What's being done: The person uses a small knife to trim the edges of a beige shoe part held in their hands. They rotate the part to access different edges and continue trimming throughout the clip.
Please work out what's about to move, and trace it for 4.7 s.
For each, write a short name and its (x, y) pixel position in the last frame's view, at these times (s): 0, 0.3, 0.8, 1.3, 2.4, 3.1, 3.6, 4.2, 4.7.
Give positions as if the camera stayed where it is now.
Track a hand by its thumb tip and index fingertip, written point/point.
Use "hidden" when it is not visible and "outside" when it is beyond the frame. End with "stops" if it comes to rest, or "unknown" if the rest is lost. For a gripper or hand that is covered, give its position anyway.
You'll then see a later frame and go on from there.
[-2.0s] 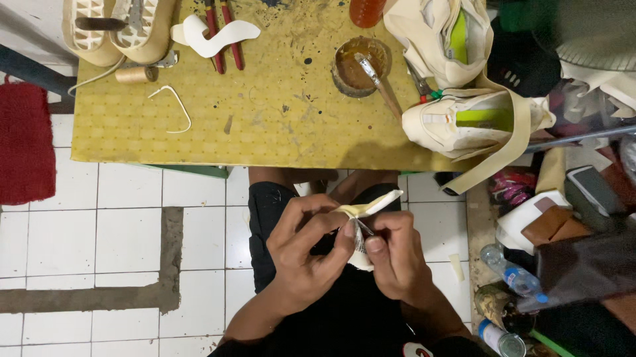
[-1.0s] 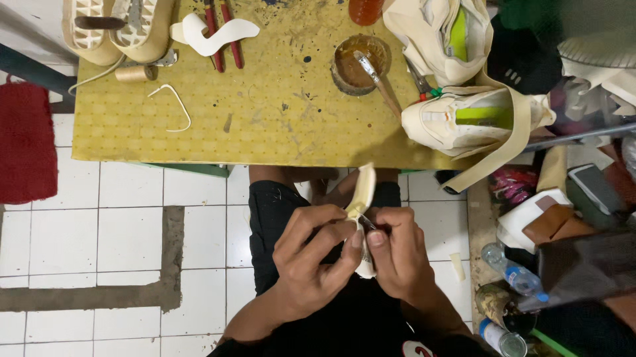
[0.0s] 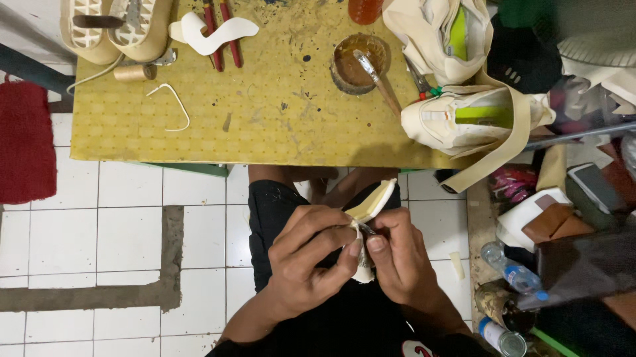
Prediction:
beige shoe part with white lining: (364, 216) (369, 216) (377, 217) (358, 212) (359, 213) (360, 215) (361, 213) (370, 205) (362, 209)
small red-handled cutting tool: (369, 231) (407, 232) (401, 256) (364, 231) (367, 225) (366, 230) (367, 228) (390, 243) (388, 227)
left hand: (358, 237)/(355, 238) (348, 243)/(349, 243) (344, 222)/(345, 218) (343, 220)/(343, 218) (349, 229)/(352, 227) (349, 230)/(350, 230) (348, 229)/(350, 229) (351, 220)/(342, 217) (345, 221)/(346, 223)
right hand: (375, 238)/(375, 233) (376, 229)/(383, 198) (366, 238)/(376, 234) (372, 237)/(377, 230) (373, 233)/(376, 220) (372, 236)/(373, 219) (372, 233)/(375, 217) (368, 226)/(372, 220) (389, 226)/(405, 221)

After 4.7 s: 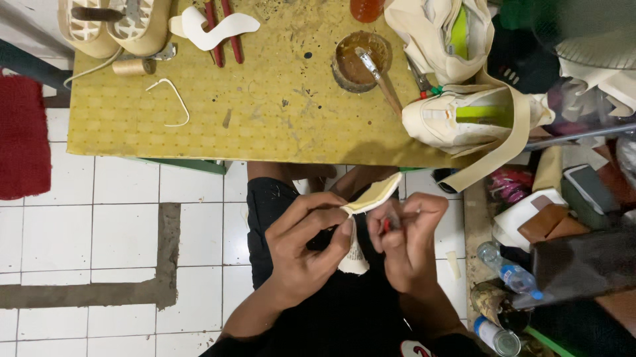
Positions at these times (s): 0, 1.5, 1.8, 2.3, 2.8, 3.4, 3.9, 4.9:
beige shoe part with white lining: (364, 206) (364, 202) (366, 207) (379, 202) (369, 209) (365, 205) stops
small red-handled cutting tool: (389, 224) (367, 232) (399, 234) (386, 253) (403, 221) (365, 228) (365, 229) (371, 232)
left hand: (347, 218)/(347, 220) (355, 235)/(352, 235) (348, 232)/(346, 235) (345, 217)/(343, 208) (353, 221)/(353, 224) (351, 221)/(352, 225) (349, 227)/(350, 231) (352, 234)/(356, 234)
right hand: (390, 223)/(406, 219) (376, 232)/(376, 230) (375, 241)/(406, 215) (366, 220)/(363, 217) (376, 217)/(394, 196) (375, 234)/(380, 218) (372, 238)/(377, 221) (381, 242)/(385, 216)

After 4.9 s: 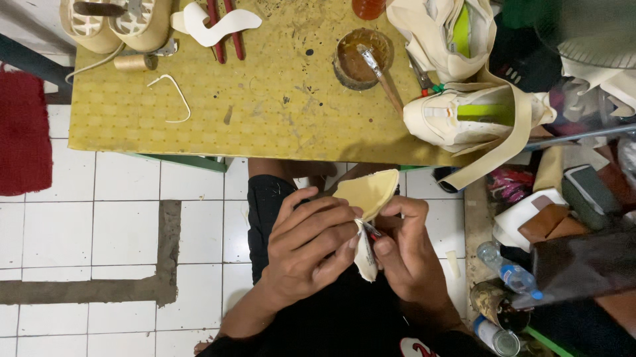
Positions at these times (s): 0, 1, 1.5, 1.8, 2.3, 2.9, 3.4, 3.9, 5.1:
small red-handled cutting tool: (372, 231) (386, 222) (364, 224) (365, 223) (368, 228) (402, 234) (388, 226) (367, 226) (367, 229)
left hand: (353, 232)/(357, 232) (349, 217)/(352, 219) (350, 217)/(349, 221) (354, 219)/(350, 219) (352, 227)/(351, 227) (356, 233)/(354, 228) (348, 216)/(350, 218) (351, 219)/(351, 219) (352, 221)/(352, 221)
right hand: (382, 241)/(386, 215) (370, 224)/(379, 188) (372, 233)/(374, 205) (372, 229)/(372, 200) (376, 229)/(367, 205) (374, 222)/(371, 211) (378, 232)/(379, 191) (374, 233)/(366, 200) (374, 236)/(361, 207)

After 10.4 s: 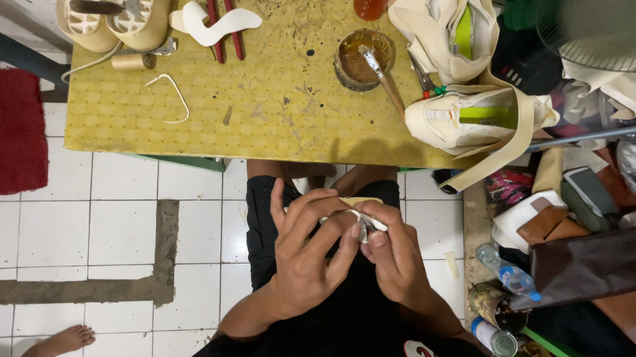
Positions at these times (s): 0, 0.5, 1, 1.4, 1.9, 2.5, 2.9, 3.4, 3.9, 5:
beige shoe part with white lining: (358, 206) (358, 207) (360, 205) (358, 203) (355, 191) (363, 206) stops

